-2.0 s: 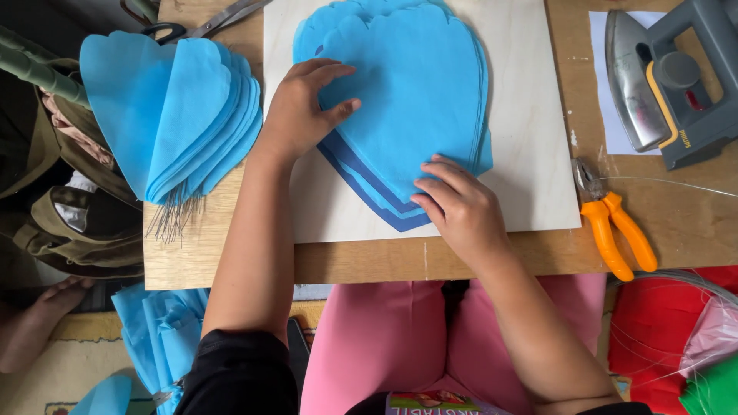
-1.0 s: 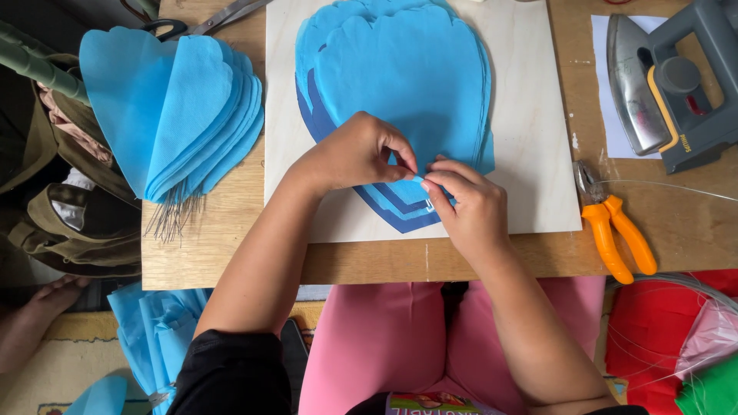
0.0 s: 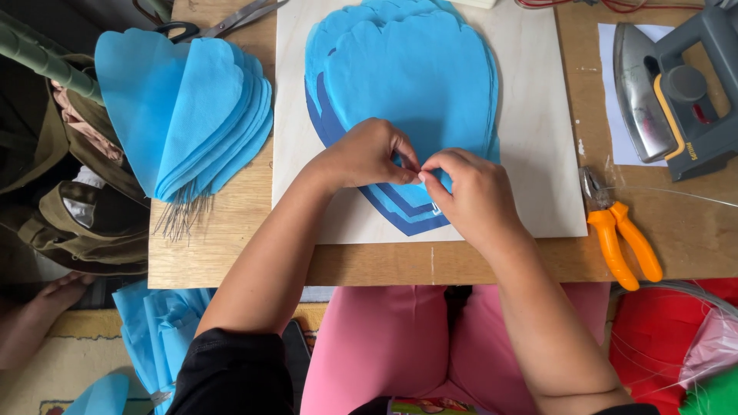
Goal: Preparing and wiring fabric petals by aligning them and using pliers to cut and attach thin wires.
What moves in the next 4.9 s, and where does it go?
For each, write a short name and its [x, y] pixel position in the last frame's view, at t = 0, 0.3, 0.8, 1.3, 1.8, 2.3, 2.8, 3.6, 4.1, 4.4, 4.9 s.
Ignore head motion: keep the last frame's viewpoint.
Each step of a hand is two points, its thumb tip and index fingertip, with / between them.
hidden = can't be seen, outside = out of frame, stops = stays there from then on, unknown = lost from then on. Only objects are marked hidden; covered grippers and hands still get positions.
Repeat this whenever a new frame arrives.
left hand: [417, 181]/[422, 171] [417, 183]/[423, 173] [424, 166]/[424, 161] [421, 135]/[402, 78] [339, 112]/[324, 53] [153, 331]/[128, 323] [350, 319]/[348, 291] [503, 305]/[521, 301] [516, 356]/[531, 348] [506, 323]/[518, 318] [433, 226]/[448, 224]
right hand: [427, 173]/[426, 169] [439, 170]/[440, 169] [470, 193]/[458, 217] [398, 213]/[418, 150] [501, 328]/[492, 316] [448, 314]/[450, 309] [610, 323]/[598, 318] outside [628, 282]/[644, 255] [660, 294]/[696, 251] [655, 245]/[670, 231]

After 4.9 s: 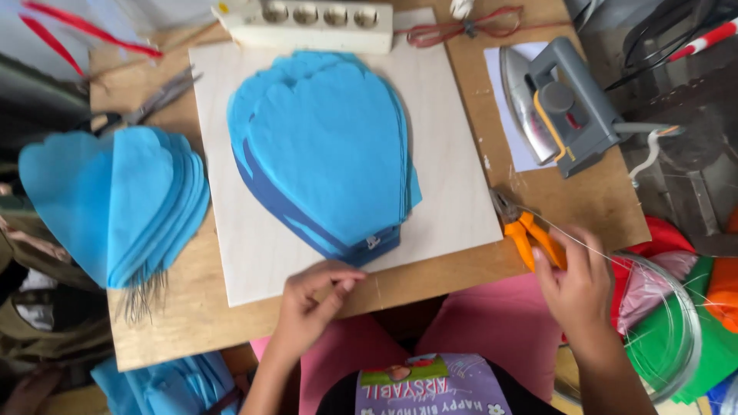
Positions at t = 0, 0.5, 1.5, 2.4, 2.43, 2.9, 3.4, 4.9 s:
orange-handled pliers: [524, 228] [542, 228] [407, 254] [534, 208] stops
left hand: [354, 283]/[367, 278] [355, 297]/[366, 291] [403, 275]/[401, 245] [429, 304]/[436, 270] [429, 305]/[436, 272] [408, 311]/[419, 294] [369, 302]/[379, 288] [263, 258]/[291, 203]
right hand: [543, 250]/[553, 237] [517, 237]/[544, 216] [395, 255]/[404, 229] [560, 217]/[562, 205] [559, 216]/[562, 206] outside outside [401, 351]/[427, 362]

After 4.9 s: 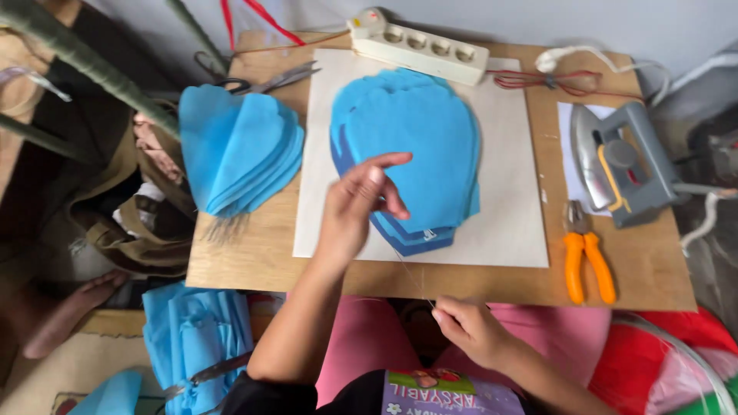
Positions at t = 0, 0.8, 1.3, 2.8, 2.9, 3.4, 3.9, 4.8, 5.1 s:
light blue fabric petal: [415, 156] [415, 156] [415, 156] [415, 156] [415, 156] [415, 156] [415, 156] [415, 156] [408, 139]
thin wire piece: [404, 263] [404, 202] [407, 194] [421, 210] [423, 208] [418, 202] [412, 214] [454, 229] [525, 210]
left hand: [376, 168]/[396, 143] [365, 124]/[384, 122] [380, 133]/[388, 128] [412, 174]/[410, 165] [412, 171]/[409, 163] [371, 136]/[377, 137] [378, 132]/[385, 131] [409, 161]/[400, 134] [412, 209]/[419, 190]
right hand: [436, 311]/[459, 326] [427, 250]/[411, 251] [441, 249]/[430, 247] [437, 251]/[424, 252] [437, 251]/[426, 251] [444, 256]/[432, 251] [434, 267]/[423, 269] [465, 250]/[453, 246] [521, 225]/[511, 211]

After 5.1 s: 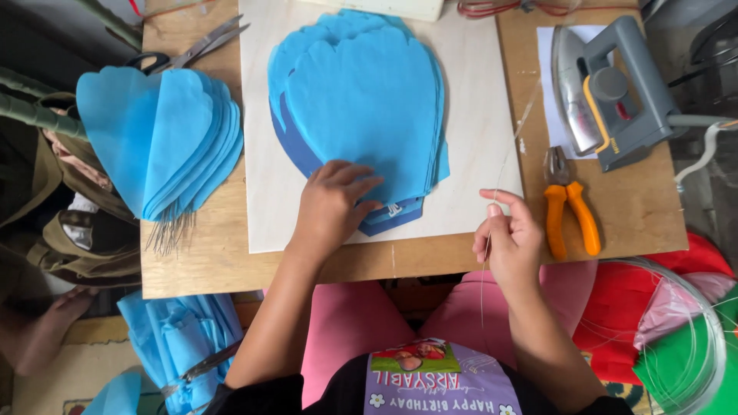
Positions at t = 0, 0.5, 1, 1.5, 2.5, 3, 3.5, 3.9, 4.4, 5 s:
thin wire piece: [498, 190] [428, 165] [402, 181] [396, 188] [409, 193] [401, 196] [396, 196] [385, 201] [381, 194] [405, 188]
left hand: [374, 200]/[378, 178] [395, 205]/[382, 186] [355, 124]/[340, 103] [383, 140]/[391, 159] [400, 168]/[400, 163] [395, 170]/[395, 164] [374, 155]/[375, 149] [348, 135]/[352, 132] [311, 89]/[314, 95] [338, 146]/[316, 109]
right hand: [494, 208]/[482, 193] [449, 218]/[437, 187] [427, 227]/[413, 198] [420, 227]/[409, 206] [422, 220]/[409, 214] [415, 223]/[406, 222] [418, 233]/[407, 230] [419, 250]/[409, 244] [427, 258]/[416, 237] [435, 236]/[424, 216]

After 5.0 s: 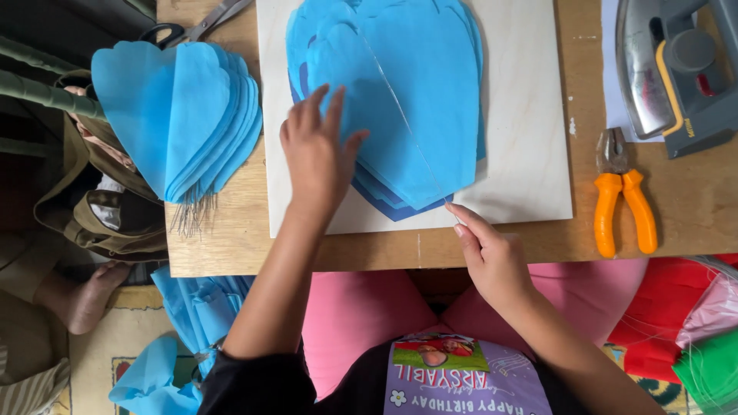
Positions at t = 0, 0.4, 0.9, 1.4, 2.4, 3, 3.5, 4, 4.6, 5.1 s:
thin wire piece: [432, 176] [417, 179] [412, 172] [407, 163] [404, 163] [402, 165] [402, 166] [403, 168] [401, 172] [395, 175]
left hand: [360, 129]/[336, 88] [372, 143]/[350, 91] [388, 127]/[346, 75] [388, 130]/[345, 71] [390, 128]/[351, 68] [388, 125]/[352, 66] [387, 130]/[345, 73] [386, 132]/[343, 76] [386, 134]/[340, 75] [381, 140]/[340, 77]
right hand: [464, 230]/[452, 207] [448, 235]/[437, 211] [442, 220]/[430, 193] [437, 214]/[425, 188] [436, 220]/[425, 192] [430, 222]/[420, 194] [433, 224]/[423, 196] [435, 226]/[425, 198] [432, 228]/[423, 200] [434, 236]/[418, 207]

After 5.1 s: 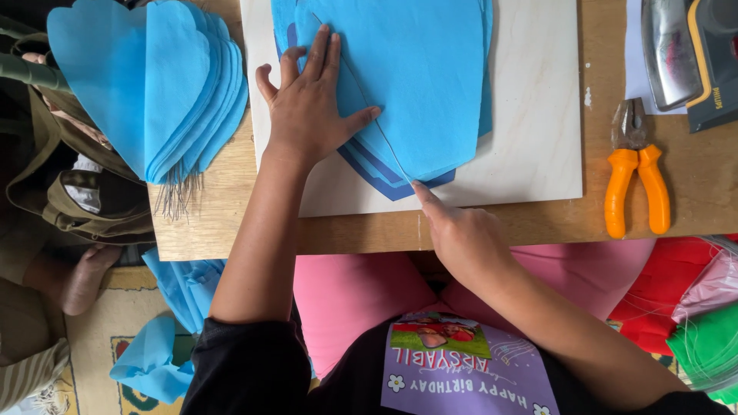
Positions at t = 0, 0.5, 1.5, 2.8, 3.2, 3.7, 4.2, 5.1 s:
left hand: [379, 110]/[332, 37] [384, 109]/[333, 37] [391, 121]/[332, 36] [390, 115]/[333, 33] [391, 118]/[340, 51] [390, 118]/[337, 46] [389, 119]/[337, 47] [393, 127]/[336, 45]

